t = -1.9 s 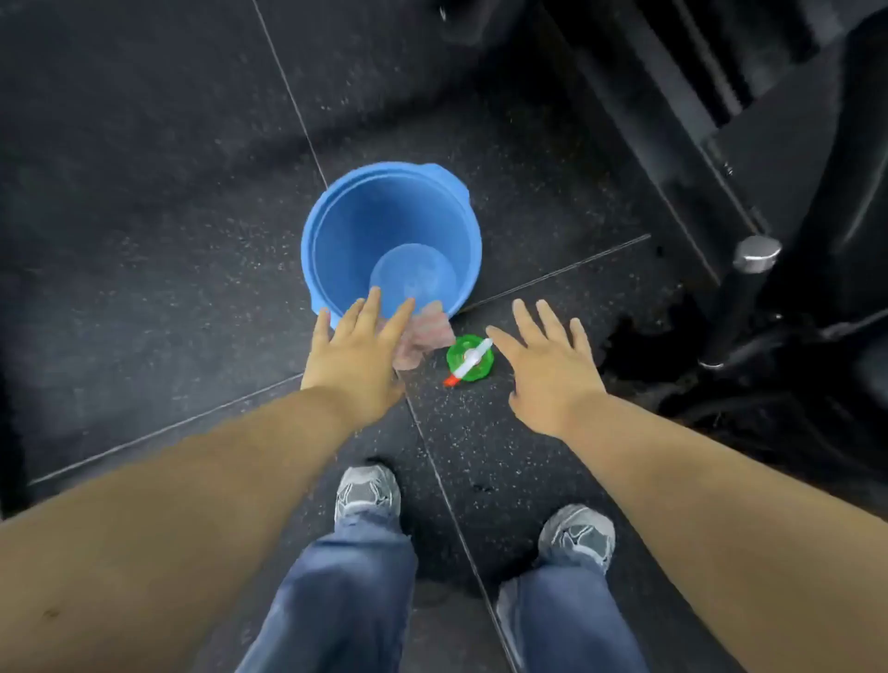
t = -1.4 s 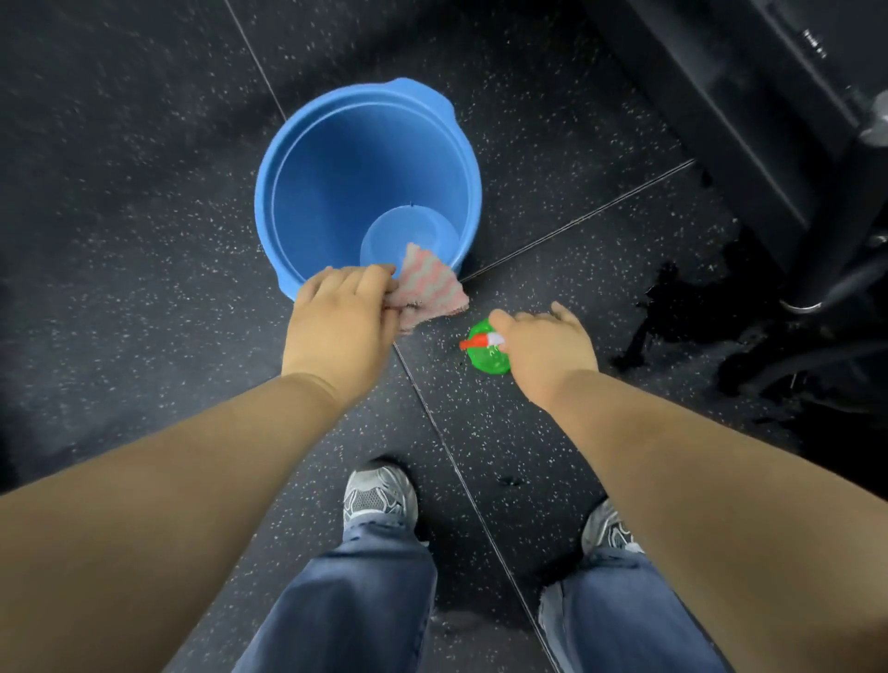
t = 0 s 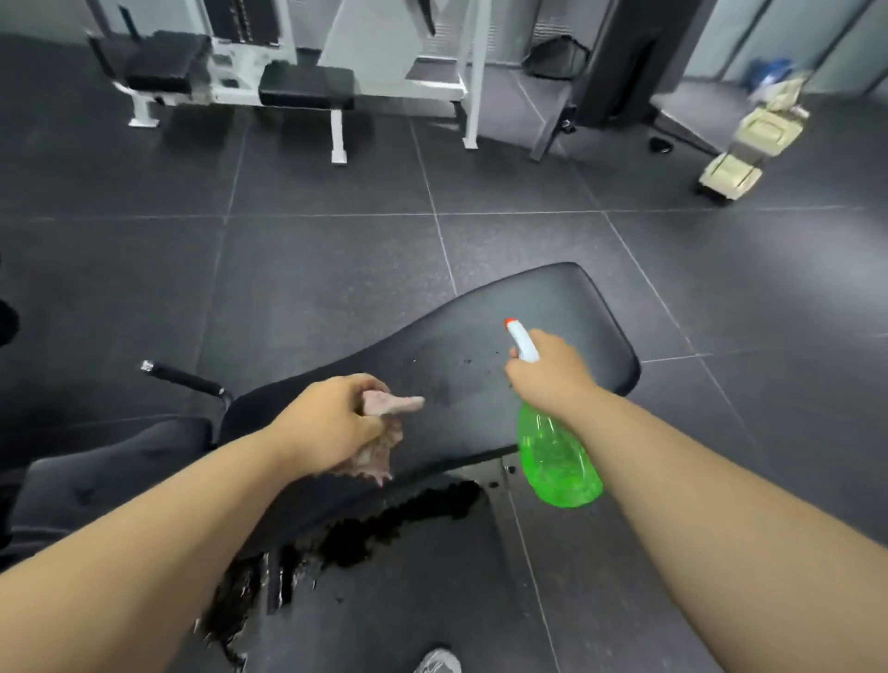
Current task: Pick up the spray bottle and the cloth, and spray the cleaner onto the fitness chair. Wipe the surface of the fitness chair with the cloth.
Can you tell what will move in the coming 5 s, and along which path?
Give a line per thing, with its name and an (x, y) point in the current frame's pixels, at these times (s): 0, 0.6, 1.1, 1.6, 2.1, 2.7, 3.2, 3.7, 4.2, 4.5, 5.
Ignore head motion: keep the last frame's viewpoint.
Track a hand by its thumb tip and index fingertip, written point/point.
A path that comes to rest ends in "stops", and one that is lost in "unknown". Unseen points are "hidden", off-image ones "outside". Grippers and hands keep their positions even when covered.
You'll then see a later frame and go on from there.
green spray bottle: (552, 437) (596, 431) (499, 480) (416, 501) (319, 501) (274, 538) (193, 666) outside outside outside outside
pink striped cloth: (377, 433) (415, 389) (318, 418) (215, 461) (138, 511) (115, 602) outside outside outside outside (362, 481)
left hand: (379, 423)/(394, 396) (416, 370)/(434, 369) (320, 404)/(333, 396) (216, 448)/(232, 439) (134, 501)/(156, 488) (97, 601)/(126, 553) outside outside outside outside (361, 492)/(364, 481)
right hand: (513, 359)/(516, 366) (570, 355)/(562, 351) (474, 402)/(469, 403) (386, 437)/(385, 444) (288, 443)/(286, 459) (237, 498)/(237, 501) outside/(185, 657) outside outside outside (363, 489)/(350, 476)

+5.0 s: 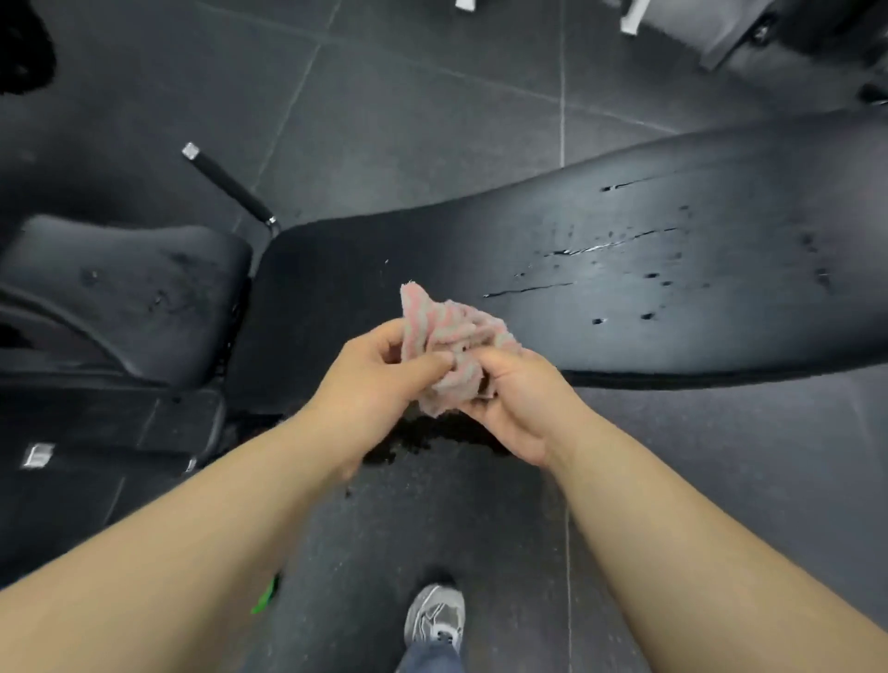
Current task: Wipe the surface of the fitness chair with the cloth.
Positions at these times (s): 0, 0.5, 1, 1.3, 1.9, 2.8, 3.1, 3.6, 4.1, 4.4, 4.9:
pink striped cloth: (451, 347) (742, 266) (818, 287) (779, 174) (802, 151) outside (826, 262) (803, 329) (742, 314) (710, 261) (646, 300)
left hand: (452, 360)/(462, 343) (808, 283)/(814, 276) (869, 289)/outside (838, 154)/(828, 119) (862, 127)/(855, 93) outside outside/(881, 196) outside/(836, 296) (823, 307)/(750, 266) (781, 233)/(721, 211) (700, 265)/(649, 244)
right hand: (448, 360)/(431, 337) outside outside outside outside outside outside/(881, 181) (880, 139)/outside (880, 137)/(863, 104) (876, 141)/(854, 108) (871, 146)/(847, 113)

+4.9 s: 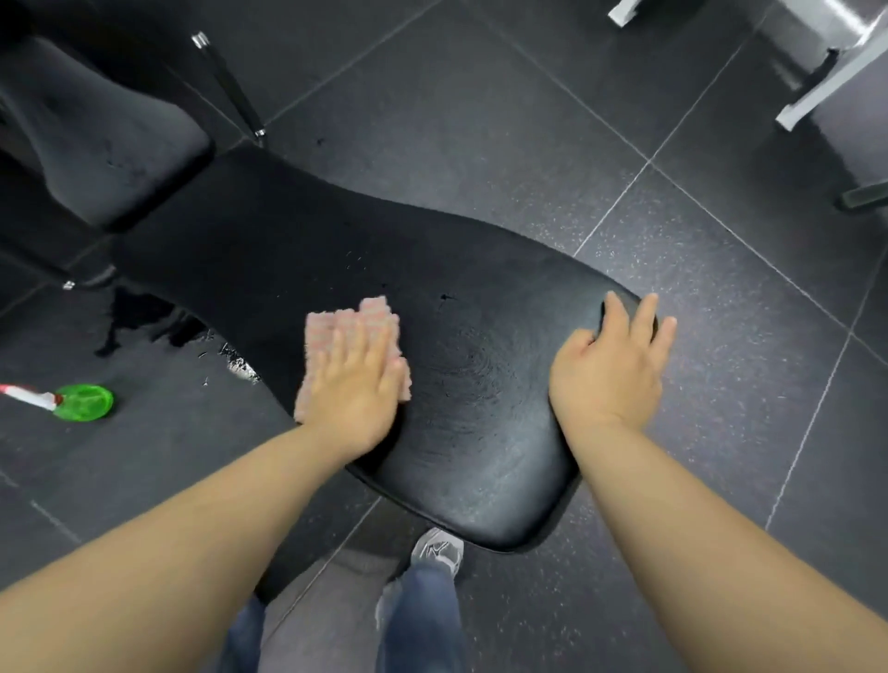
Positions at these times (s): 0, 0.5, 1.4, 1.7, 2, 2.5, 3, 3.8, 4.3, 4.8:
pink striped cloth: (354, 355) (381, 360) (406, 266) (391, 348) (345, 314) (318, 331) (348, 313) (371, 225) (406, 282) (356, 256)
left hand: (388, 349)/(381, 309) (262, 414)/(270, 375) (298, 360)/(297, 363) (301, 302)/(287, 284) (364, 301)/(351, 269) (340, 326)/(337, 290) (355, 308)/(357, 273) (371, 212)/(382, 204) (300, 313)/(285, 294) (283, 328)/(281, 298)
right hand: (597, 331)/(616, 289) (330, 419)/(307, 382) (363, 287)/(368, 247) (446, 254)/(433, 237) (457, 233)/(467, 208) (465, 228)/(465, 208) (465, 229)/(464, 209) (466, 229)/(464, 206) (407, 281)/(385, 250) (333, 272)/(332, 237)

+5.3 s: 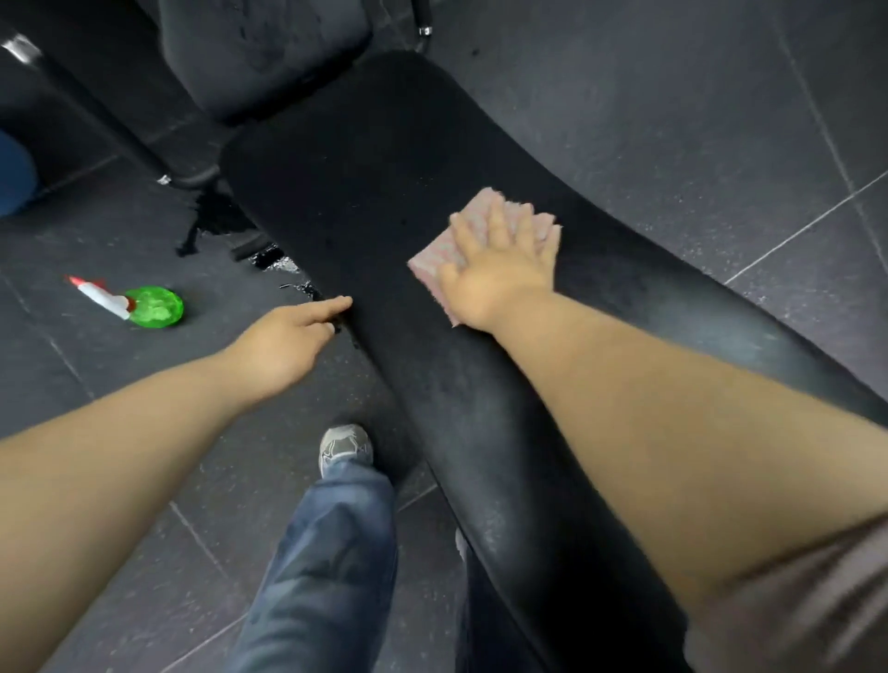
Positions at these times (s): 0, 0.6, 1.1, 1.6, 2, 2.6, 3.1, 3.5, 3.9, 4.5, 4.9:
pink striped cloth: (479, 253) (425, 266) (471, 349) (426, 327) (432, 278) (458, 253) (407, 181) (396, 263) (404, 195) (358, 216) (435, 121)
left hand: (326, 323)/(351, 298) (336, 271)/(344, 222) (449, 363)/(433, 334) (451, 356)/(466, 328) (460, 282)/(475, 261) (490, 229)/(527, 221) (412, 159)/(416, 156) (288, 194)/(300, 171) (297, 202)/(301, 172) (280, 199)/(289, 184) (267, 202)/(279, 176)
right hand: (449, 261)/(459, 214) (407, 263)/(402, 224) (517, 201)/(549, 166) (513, 203)/(545, 162) (514, 201)/(545, 159) (520, 200)/(545, 160) (527, 183)/(541, 157) (371, 262)/(375, 225) (372, 193)/(393, 152) (326, 215)/(336, 174) (403, 124)/(425, 81)

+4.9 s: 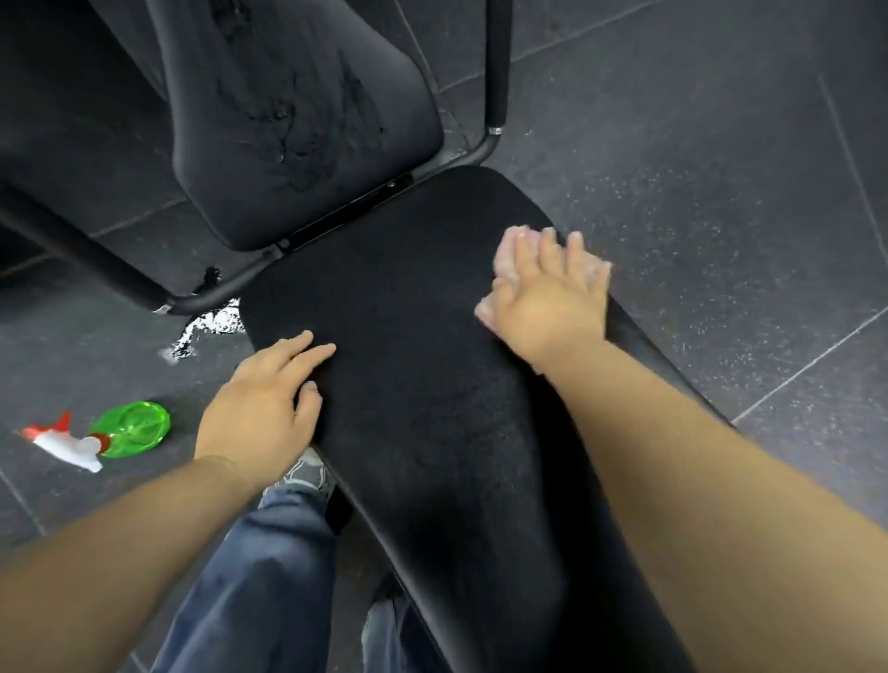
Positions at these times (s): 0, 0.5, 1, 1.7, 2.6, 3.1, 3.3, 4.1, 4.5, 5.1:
pink striped cloth: (534, 284) (532, 262) (498, 303) (398, 286) (329, 317) (397, 327) (384, 257) (502, 252) (490, 183) (286, 288)
left hand: (309, 386)/(325, 346) (268, 366)/(269, 337) (234, 370)/(255, 337) (186, 349)/(247, 344) (345, 331)/(346, 286) (409, 351)/(414, 294) (384, 266)/(386, 225) (507, 274)/(522, 233) (513, 182)/(501, 156) (304, 295)/(282, 255)
right hand: (494, 287)/(521, 230) (518, 250)/(525, 206) (483, 312)/(467, 269) (364, 282)/(370, 237) (493, 242)/(507, 204) (532, 211)/(542, 226) (534, 210)/(539, 219) (581, 216)/(559, 246) (583, 250)/(565, 265) (562, 238)/(573, 252)

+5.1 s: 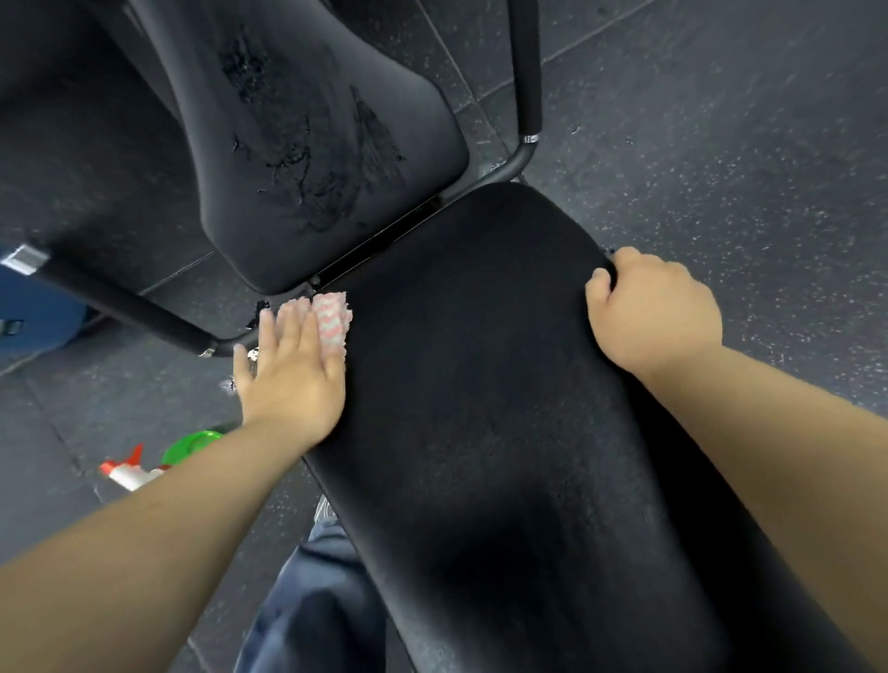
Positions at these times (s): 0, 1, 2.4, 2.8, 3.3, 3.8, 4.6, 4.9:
pink striped cloth: (308, 333) (295, 368) (646, 617) outside hidden hidden (392, 364) (462, 431)
left hand: (324, 340)/(304, 299) (324, 374)/(324, 335) (769, 662)/(686, 539) outside unknown

